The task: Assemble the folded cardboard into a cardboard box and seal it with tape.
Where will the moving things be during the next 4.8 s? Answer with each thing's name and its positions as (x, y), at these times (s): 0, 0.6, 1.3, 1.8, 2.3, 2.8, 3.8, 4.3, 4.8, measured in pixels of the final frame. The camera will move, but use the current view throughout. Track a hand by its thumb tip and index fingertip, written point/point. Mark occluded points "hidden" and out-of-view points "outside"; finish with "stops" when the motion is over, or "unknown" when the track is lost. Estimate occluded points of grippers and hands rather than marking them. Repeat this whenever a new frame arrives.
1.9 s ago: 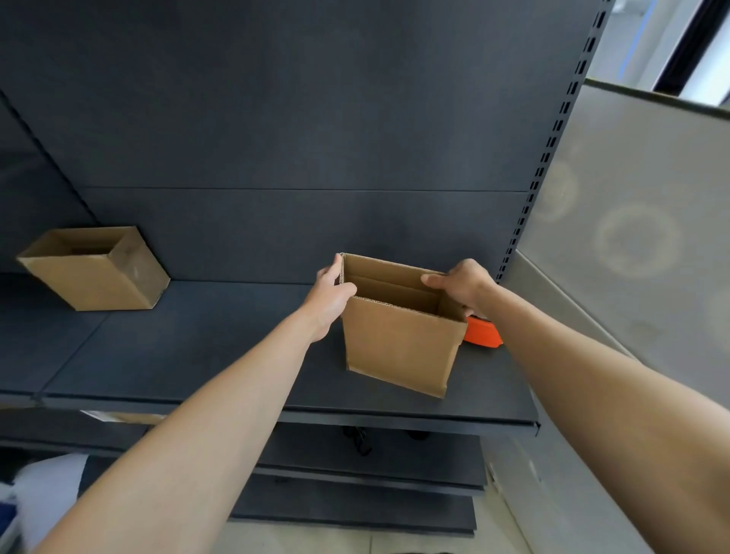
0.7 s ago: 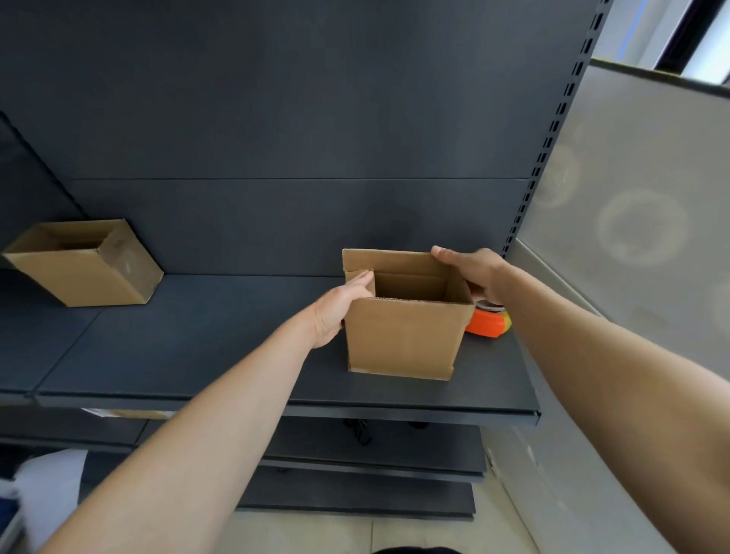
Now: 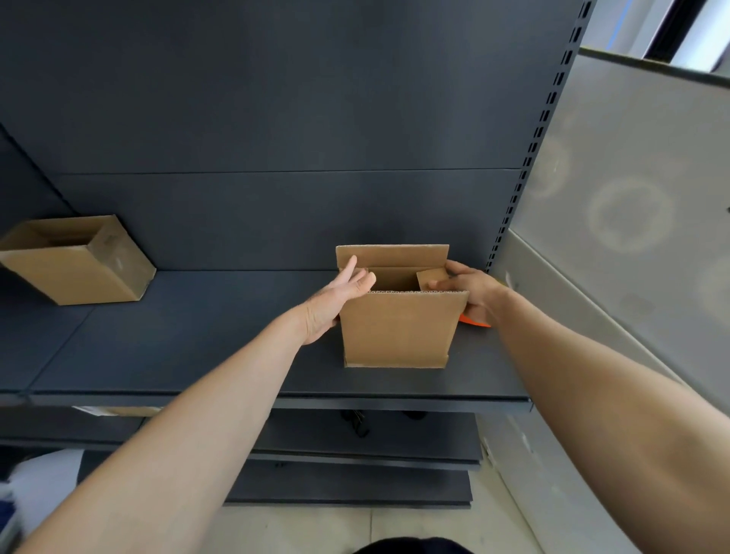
brown cardboard box: (398, 311) (400, 320) (396, 323) (396, 322) (402, 319) (406, 317) (391, 323) (382, 319) (395, 319)
orange tape dispenser with yellow roll: (474, 319) (474, 319) (474, 319) (474, 319) (496, 282) (547, 205) (406, 224) (410, 246) (365, 245)
left hand: (379, 272)/(355, 254) (371, 287)/(343, 245) (367, 285)/(369, 286) (371, 280)/(378, 285) (404, 288)/(409, 284) (405, 287)/(411, 283) (384, 245)/(390, 254) (337, 250)/(329, 258) (345, 250)/(340, 258)
right hand: (429, 287)/(425, 264) (428, 250)/(422, 270) (429, 281)/(417, 275) (424, 264)/(422, 276) (463, 303)/(479, 291) (467, 228)/(471, 244) (426, 216)/(449, 244) (439, 234)/(473, 252) (418, 238)/(458, 252)

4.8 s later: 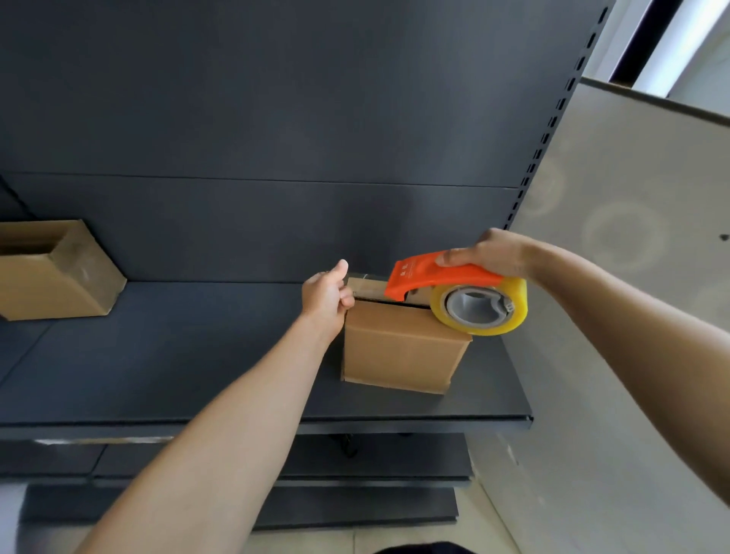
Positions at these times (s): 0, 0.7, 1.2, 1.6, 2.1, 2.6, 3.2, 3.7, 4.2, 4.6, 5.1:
brown cardboard box: (401, 339) (400, 340) (400, 340) (400, 340) (400, 340) (405, 340) (412, 336) (417, 334) stops
orange tape dispenser with yellow roll: (462, 292) (444, 291) (441, 294) (439, 293) (439, 293) (439, 291) (561, 289) (584, 313) (518, 329) (485, 309) (478, 315)
left hand: (347, 266)/(342, 274) (328, 280)/(327, 289) (347, 301)/(344, 319) (352, 300)/(346, 323) (345, 323)/(340, 343) (370, 284)/(385, 285) (372, 282)/(384, 279) (374, 282)/(385, 278) (375, 284)/(383, 278) (375, 284)/(383, 277) (378, 282)/(366, 250)
right hand: (430, 258)/(469, 273) (403, 265)/(441, 268) (399, 267)/(434, 270) (398, 265)/(431, 265) (397, 265)/(426, 265) (401, 261)/(427, 265) (530, 273)/(557, 277) (554, 303)/(584, 297) (489, 320)/(510, 307) (482, 298)/(496, 301) (479, 275)/(479, 295)

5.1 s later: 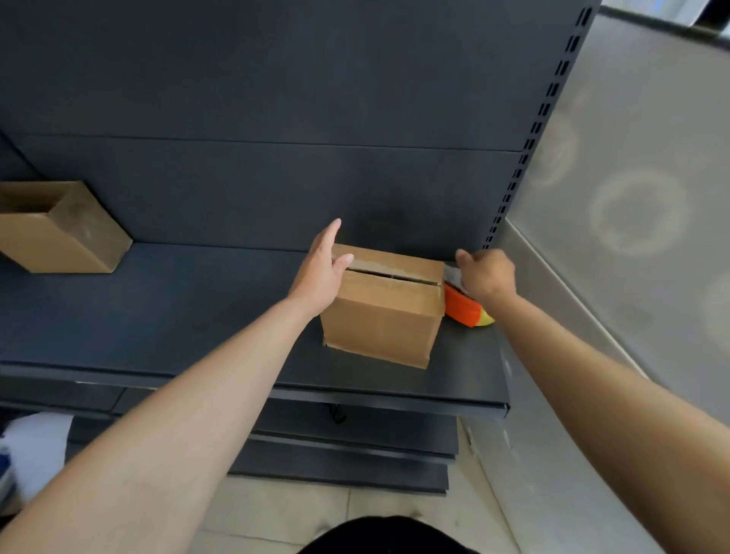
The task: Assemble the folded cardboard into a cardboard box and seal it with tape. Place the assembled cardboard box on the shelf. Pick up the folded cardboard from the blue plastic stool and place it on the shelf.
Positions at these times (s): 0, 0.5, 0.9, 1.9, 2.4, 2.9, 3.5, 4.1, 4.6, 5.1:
brown cardboard box: (383, 305) (385, 301) (385, 303) (340, 291) (302, 265) (127, 253) (34, 264) (49, 259) (32, 254) (32, 254)
left hand: (347, 252)/(339, 217) (345, 247)/(334, 264) (336, 248)/(333, 277) (271, 319)/(277, 301) (216, 229)/(230, 246) (20, 247)/(17, 261) outside outside outside unknown
right hand: (462, 250)/(461, 273) (428, 266)/(452, 280) (437, 265)/(442, 284) (403, 261)/(381, 285) (358, 218)/(329, 249) (153, 208)/(125, 237) outside/(27, 246) outside/(59, 226) outside unknown

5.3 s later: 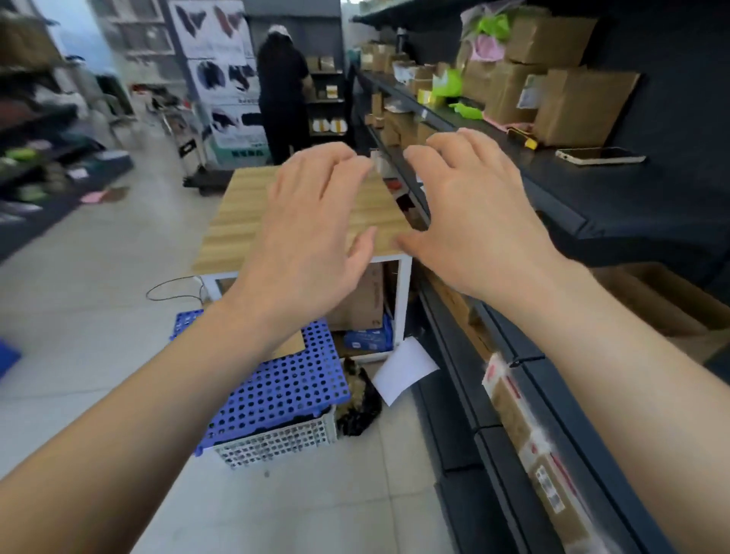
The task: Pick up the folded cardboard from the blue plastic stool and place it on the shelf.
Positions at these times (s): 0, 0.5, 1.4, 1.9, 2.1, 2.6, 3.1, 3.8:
flat folded cardboard: (240, 348) (240, 348) (240, 348) (236, 349) (241, 347) (231, 299) (279, 213) (579, 451)
small foldable cardboard carton: (289, 345) (289, 345) (289, 345) (283, 330) (284, 330) (281, 284) (342, 212) outside
left hand: (370, 230)/(359, 170) (140, 241)/(127, 209) (214, 338)/(201, 334) (220, 350)/(188, 366) (221, 351)/(202, 364) (203, 301)/(192, 304) (238, 218)/(227, 214) (540, 395)/(532, 375)
right hand: (391, 233)/(406, 150) (176, 241)/(184, 195) (247, 320)/(270, 312) (273, 339)/(305, 336) (280, 339)/(297, 342) (287, 291)/(285, 294) (338, 233)/(339, 234) outside

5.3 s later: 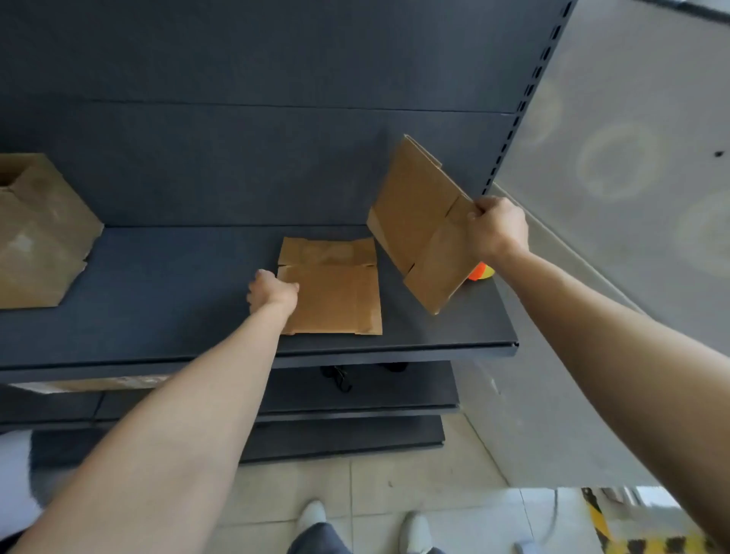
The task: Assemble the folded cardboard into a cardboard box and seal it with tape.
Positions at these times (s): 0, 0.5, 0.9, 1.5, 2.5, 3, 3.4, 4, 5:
flat folded cardboard: (331, 287) (291, 286) stops
small foldable cardboard carton: (424, 224) (449, 242) (467, 246) (436, 268) (422, 276) (430, 278) (432, 281) (432, 290) (432, 288)
left hand: (297, 283)/(275, 279) (411, 212)/(363, 202) (437, 195)/(387, 197) (401, 214)/(352, 225) (388, 229)/(357, 233) (381, 238)/(372, 236) (392, 235)/(374, 256) (409, 266)/(376, 251) (400, 271)/(401, 256)
right hand: (482, 216)/(471, 225) (499, 216)/(477, 213) (532, 208)/(508, 207) (489, 228)/(494, 229) (454, 243)/(493, 221) (463, 232)/(453, 240) (458, 230)/(460, 243) (461, 234)/(469, 251) (482, 251)/(465, 252)

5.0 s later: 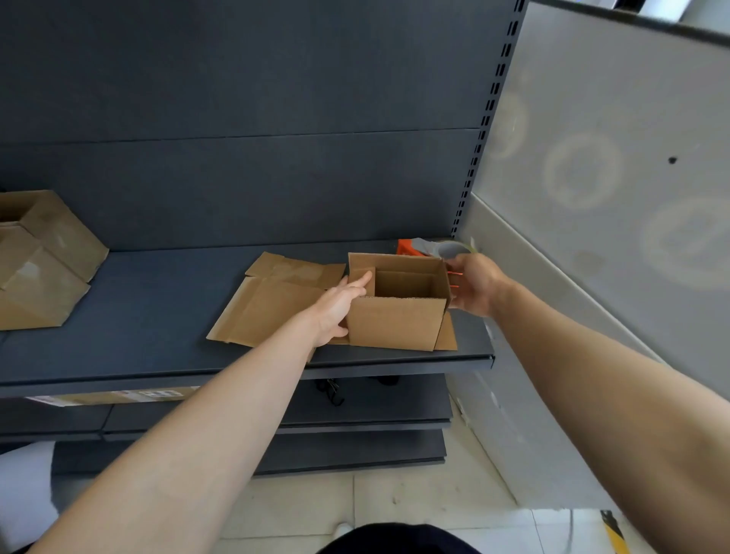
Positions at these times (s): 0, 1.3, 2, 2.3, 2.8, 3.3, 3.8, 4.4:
orange tape dispenser with yellow roll: (433, 249) (433, 249) (433, 249) (433, 249) (451, 242) (491, 187) (447, 237) (410, 251)
left hand: (363, 287)/(369, 271) (386, 289)/(369, 269) (387, 293)/(381, 279) (393, 287)/(390, 286) (399, 292)/(394, 286) (399, 294)/(394, 287) (379, 268)/(388, 273) (370, 238)/(384, 259)
right hand: (446, 265)/(431, 266) (440, 244)/(426, 268) (424, 287)/(423, 271) (422, 289)/(422, 272) (440, 274)/(452, 264) (445, 200)/(457, 218) (446, 229)/(456, 249) (433, 235)/(444, 247)

